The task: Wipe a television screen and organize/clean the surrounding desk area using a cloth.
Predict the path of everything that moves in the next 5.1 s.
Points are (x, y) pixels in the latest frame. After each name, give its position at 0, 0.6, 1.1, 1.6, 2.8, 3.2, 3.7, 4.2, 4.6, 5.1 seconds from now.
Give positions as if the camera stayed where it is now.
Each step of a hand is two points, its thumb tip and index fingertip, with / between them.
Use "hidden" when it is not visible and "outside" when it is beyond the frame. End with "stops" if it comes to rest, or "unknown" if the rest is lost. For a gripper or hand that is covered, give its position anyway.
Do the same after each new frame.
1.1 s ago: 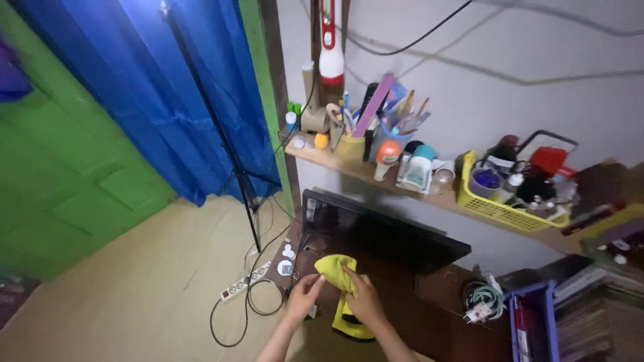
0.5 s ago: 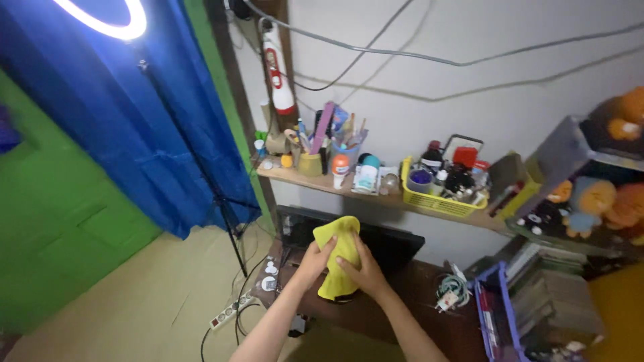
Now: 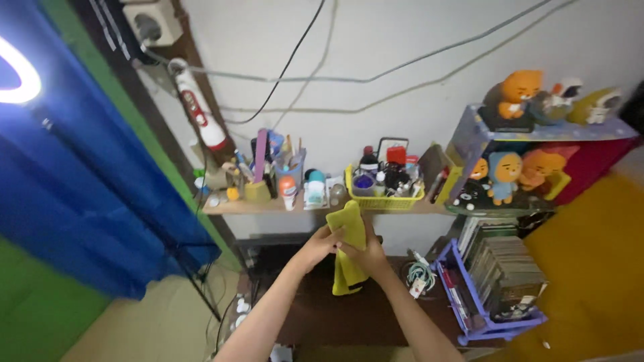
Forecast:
yellow cleaning cloth: (348, 241) (416, 234) (554, 195) outside outside (591, 138) (586, 140) outside outside (582, 120)
astronaut figurine on yellow crescent moon: (598, 107) (598, 107) (598, 107) (598, 107) (598, 107) (598, 107) (598, 107) (594, 114) (600, 103) outside
left hand: (342, 226)/(347, 225) (410, 210)/(411, 199) (459, 169)/(461, 166) (496, 137)/(497, 117) (500, 135)/(496, 115) (502, 136)/(498, 115) (522, 121)/(521, 99) (582, 114)/(617, 92) (593, 108)/(610, 89) (635, 83)/outside
right hand: (341, 242)/(355, 211) (413, 222)/(433, 200) (554, 189)/(569, 168) outside outside (600, 153)/(597, 131) (574, 160)/(590, 128) outside outside (597, 130)/(585, 109)

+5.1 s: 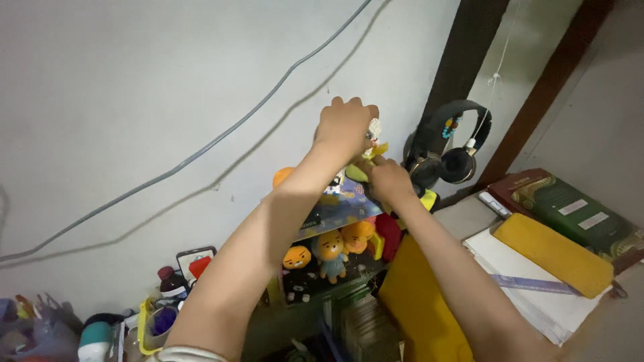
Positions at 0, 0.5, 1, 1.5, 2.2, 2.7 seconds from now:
yellow cleaning cloth: (360, 173) (386, 198) (369, 171) (358, 179) (403, 221) (408, 219)
astronaut figurine on yellow crescent moon: (373, 137) (372, 137) (371, 135) (371, 138) (377, 163) (375, 165)
left hand: (367, 145)/(371, 118) (366, 147)/(367, 120) (366, 146)/(362, 121) (367, 149)/(361, 124) (374, 168)/(367, 150) (376, 172)/(364, 142)
right hand: (374, 180)/(359, 162) (401, 210)/(374, 193) (383, 185)/(367, 165) (369, 195)/(350, 176) (422, 239)/(398, 215) (426, 239)/(402, 211)

